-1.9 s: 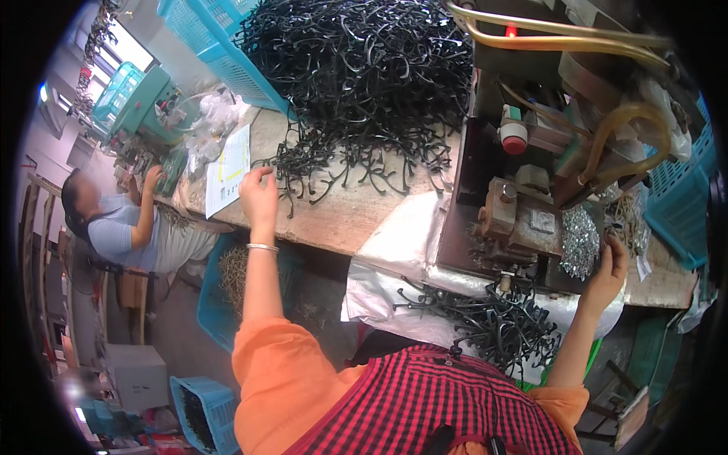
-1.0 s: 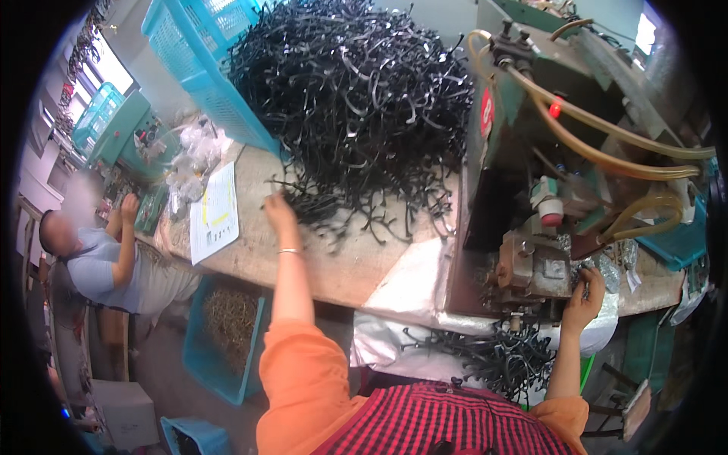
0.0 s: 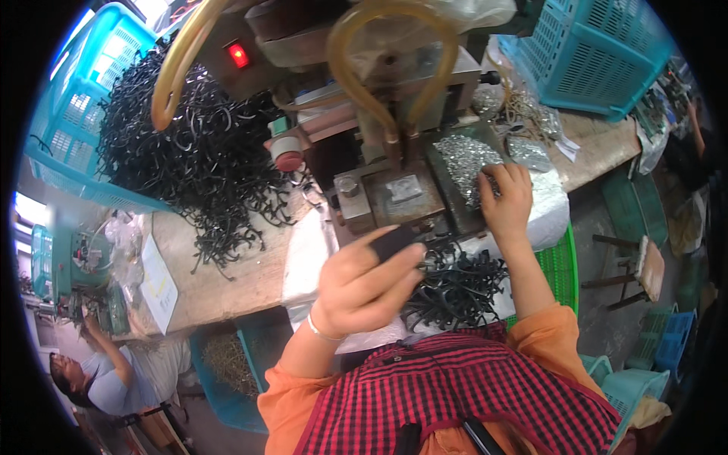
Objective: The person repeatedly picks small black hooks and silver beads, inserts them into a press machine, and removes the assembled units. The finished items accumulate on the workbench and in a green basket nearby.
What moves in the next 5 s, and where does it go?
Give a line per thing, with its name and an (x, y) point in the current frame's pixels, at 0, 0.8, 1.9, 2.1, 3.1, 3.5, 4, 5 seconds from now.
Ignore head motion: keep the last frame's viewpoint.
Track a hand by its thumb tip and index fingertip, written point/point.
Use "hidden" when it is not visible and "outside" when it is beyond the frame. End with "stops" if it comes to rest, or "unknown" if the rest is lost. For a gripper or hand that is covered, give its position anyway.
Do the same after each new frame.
black plastic hook piece: (412, 253) (422, 241) (432, 251) (432, 251) hidden hidden hidden hidden
black plastic hook piece: hidden hidden (239, 221) (252, 235) (468, 220) (457, 220) (457, 220) hidden
left hand: (412, 271)/(411, 272) (439, 251)/(449, 238) (227, 211)/(226, 206) (269, 201)/(257, 188) (439, 202)/(470, 204) (227, 239)/(224, 235) (227, 214)/(224, 218) (274, 198)/(250, 193)
right hand: (484, 176)/(489, 174) (482, 151)/(483, 140) (420, 169)/(426, 139) (409, 175)/(419, 132) (499, 163)/(499, 156) (495, 162)/(494, 155) (511, 184)/(512, 176) (408, 180)/(425, 129)

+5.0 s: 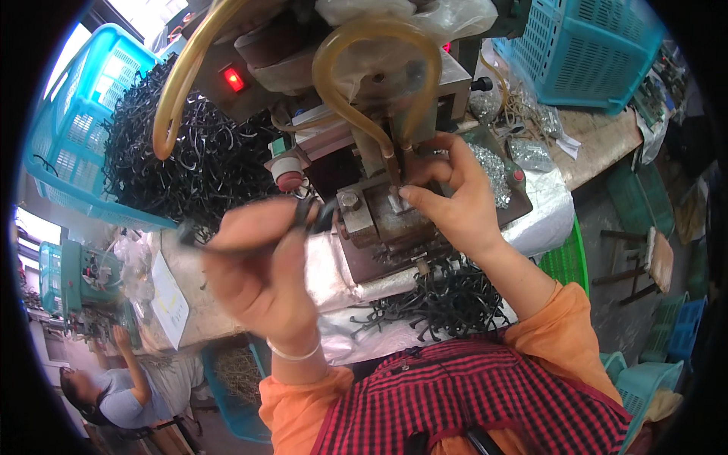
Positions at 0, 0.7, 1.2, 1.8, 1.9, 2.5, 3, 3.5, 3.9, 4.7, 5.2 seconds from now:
black plastic hook piece: (267, 240) (421, 240) (428, 230) (429, 251) (429, 251) (429, 251) hidden hidden hidden hidden hidden
black plastic hook piece: hidden hidden hidden hidden hidden hidden (312, 289) (419, 238) (420, 248) (420, 248) hidden
left hand: (275, 224)/(251, 220) (425, 270)/(433, 263) (439, 265)/(446, 251) (391, 359)/(390, 316) (376, 389)/(367, 345) (246, 226)/(244, 220) (341, 281)/(322, 274) (428, 265)/(441, 253) (399, 312)/(413, 301) (277, 245)/(278, 236) (230, 225)/(225, 224)
right hand: (407, 196)/(421, 143) (483, 184)/(485, 173) (495, 168)/(495, 162) (484, 173)/(482, 166) (483, 178)/(482, 169) (411, 186)/(414, 158) (436, 200)/(433, 168) (492, 173)/(494, 168) (484, 173)/(484, 165) (440, 186)/(439, 169) (397, 195)/(405, 152)

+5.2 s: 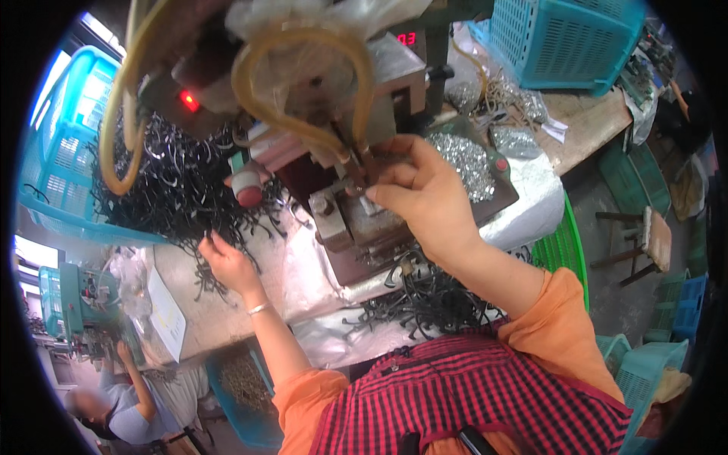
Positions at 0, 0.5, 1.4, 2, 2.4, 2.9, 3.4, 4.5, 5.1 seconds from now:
black plastic hook piece: (209, 233) (177, 212) (245, 200) (246, 218) (379, 255) (400, 229) (444, 222) hidden hidden
black plastic hook piece: hidden hidden hidden hidden hidden hidden hidden (222, 203) (402, 249)
left hand: (216, 235)/(212, 234) (171, 207)/(180, 208) (213, 230)/(199, 210) (247, 207)/(216, 203) (384, 272)/(373, 272) (410, 258)/(410, 254) (214, 272)/(208, 265) (220, 202)/(216, 199) (393, 234)/(428, 230)
right hand: (368, 195)/(375, 150) (418, 170)/(411, 155) (452, 155)/(451, 146) (375, 194)/(383, 150) (464, 179)/(466, 161) (444, 171)/(439, 162) (475, 162)/(473, 156) (370, 193)/(373, 146) (464, 172)/(467, 164)

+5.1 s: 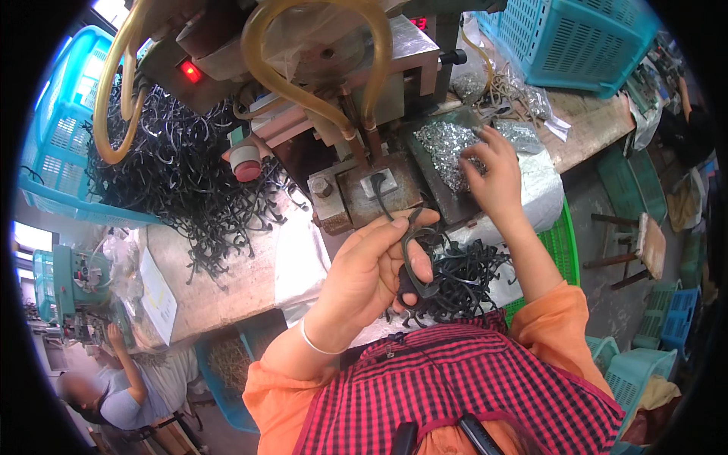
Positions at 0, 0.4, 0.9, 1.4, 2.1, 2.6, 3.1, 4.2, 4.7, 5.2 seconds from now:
black plastic hook piece: hidden hidden hidden (243, 188) (226, 230) (414, 229) (443, 214) hidden hidden hidden
black plastic hook piece: hidden hidden hidden hidden hidden hidden hidden (238, 185) (225, 170) (402, 237)
left hand: (395, 217)/(431, 216) (402, 211)/(437, 209) (245, 208)/(245, 206) (240, 185)/(242, 183) (243, 217)/(261, 189) (399, 213)/(434, 209) (293, 241)/(292, 231) (234, 188)/(210, 175) (225, 166)/(210, 158) (394, 221)/(427, 224)
right hand: (467, 161)/(471, 153) (478, 149)/(480, 143) (467, 153)/(468, 143) (474, 185)/(472, 173) (406, 188)/(408, 142) (458, 167)/(461, 160) (477, 151)/(472, 144) (381, 174)/(388, 154) (386, 172)/(390, 120) (467, 162)/(470, 154)

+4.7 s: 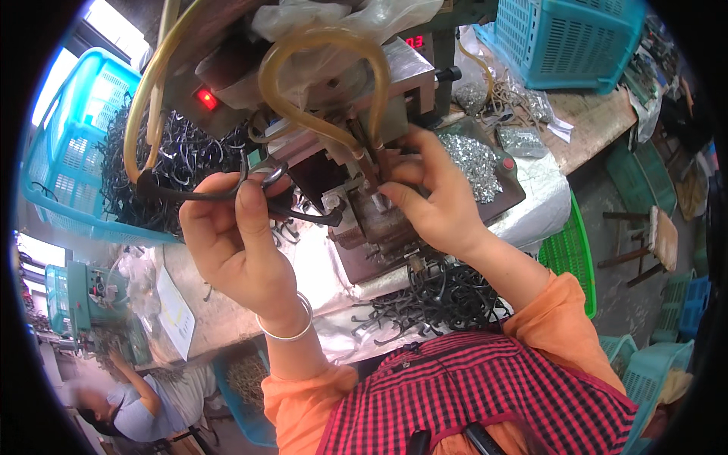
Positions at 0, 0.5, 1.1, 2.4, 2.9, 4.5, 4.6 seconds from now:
black plastic hook piece: (242, 193) (412, 249) (427, 234) hidden hidden hidden hidden
black plastic hook piece: hidden hidden hidden (252, 200) (402, 234) hidden hidden
left hand: (243, 191)/(228, 183) (404, 234)/(435, 236) (392, 252)/(411, 247) (243, 204)/(235, 194) (420, 258)/(420, 254) (252, 241)/(245, 252) (255, 240)/(248, 253)
right hand: (393, 189)/(394, 138) (472, 173)/(475, 164) (485, 164)/(486, 156) (390, 189)/(395, 140) (476, 171)/(479, 165) (391, 187)/(395, 144) (387, 188)/(393, 142)

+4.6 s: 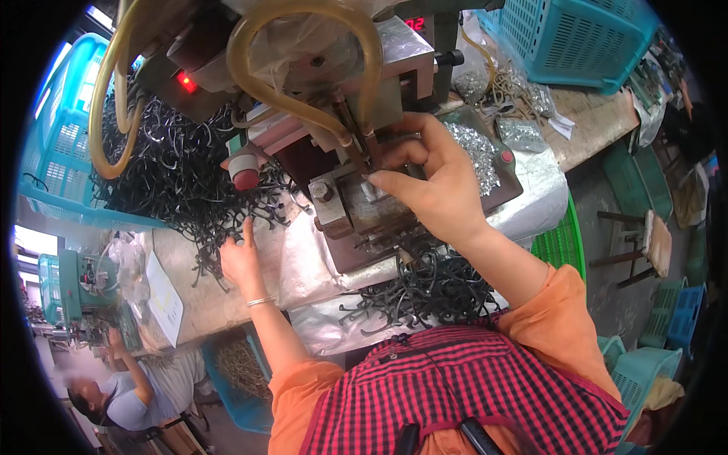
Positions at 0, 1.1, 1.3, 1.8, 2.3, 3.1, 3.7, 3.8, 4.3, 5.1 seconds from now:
black plastic hook piece: hidden (398, 225) (406, 241) (406, 241) (406, 241) hidden hidden hidden hidden hidden
black plastic hook piece: hidden hidden hidden hidden (206, 240) (385, 225) (387, 233) (391, 242) stops
left hand: (243, 226)/(236, 240) (416, 259)/(420, 249) (238, 247)/(227, 241) (209, 234)/(204, 231) (205, 232)/(203, 231) (405, 257)/(421, 251) (418, 256)/(430, 239) (392, 274)/(388, 263) (225, 241)/(225, 235) (214, 177)/(204, 149)
right hand: (379, 177)/(386, 130) (480, 147)/(477, 140) (485, 150)/(483, 142) (485, 169)/(485, 162) (389, 176)/(394, 133) (475, 175)/(481, 171) (458, 150)/(450, 138) (471, 141)/(466, 132) (474, 151)/(470, 144) (374, 181)/(382, 129)

